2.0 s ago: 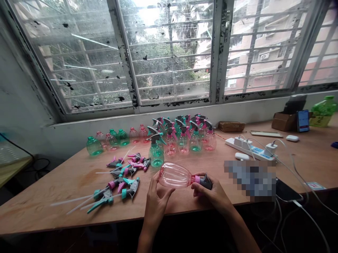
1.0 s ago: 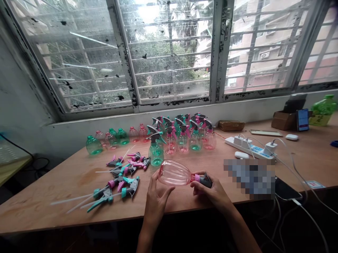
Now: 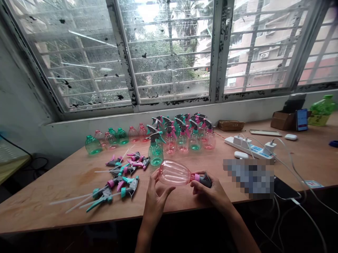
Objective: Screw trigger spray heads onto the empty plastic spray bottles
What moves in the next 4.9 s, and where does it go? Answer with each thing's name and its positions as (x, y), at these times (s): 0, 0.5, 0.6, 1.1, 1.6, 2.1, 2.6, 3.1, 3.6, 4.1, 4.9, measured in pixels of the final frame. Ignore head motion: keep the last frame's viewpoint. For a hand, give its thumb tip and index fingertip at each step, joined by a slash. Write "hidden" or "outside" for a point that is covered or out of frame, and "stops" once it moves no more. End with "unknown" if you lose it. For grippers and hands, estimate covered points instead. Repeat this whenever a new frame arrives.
left hand: (172, 184)/(162, 170) (172, 184)/(162, 170) (172, 185)/(163, 169) (172, 184)/(162, 168) (172, 185)/(162, 168) (171, 184)/(161, 170) (173, 185)/(161, 169) (175, 189)/(164, 175) (176, 191)/(165, 175) (177, 191)/(162, 176) (173, 189)/(162, 173)

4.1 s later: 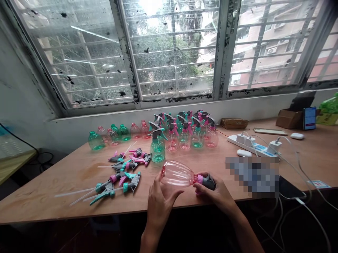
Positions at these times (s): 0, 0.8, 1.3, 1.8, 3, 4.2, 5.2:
left hand: (178, 187)/(163, 172) (174, 185)/(164, 169) (173, 185)/(164, 170) (172, 185)/(163, 170) (172, 185)/(162, 172) stops

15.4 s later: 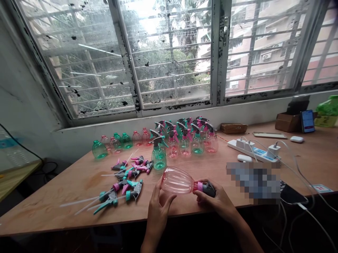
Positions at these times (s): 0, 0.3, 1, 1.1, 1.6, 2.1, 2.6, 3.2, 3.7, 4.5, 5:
left hand: (174, 193)/(167, 180) (175, 193)/(166, 178) (174, 193)/(164, 176) (175, 193)/(164, 176) (174, 192)/(165, 179) (174, 192)/(165, 179) (177, 194)/(165, 179) (176, 193)/(164, 179) (177, 198)/(163, 184) stops

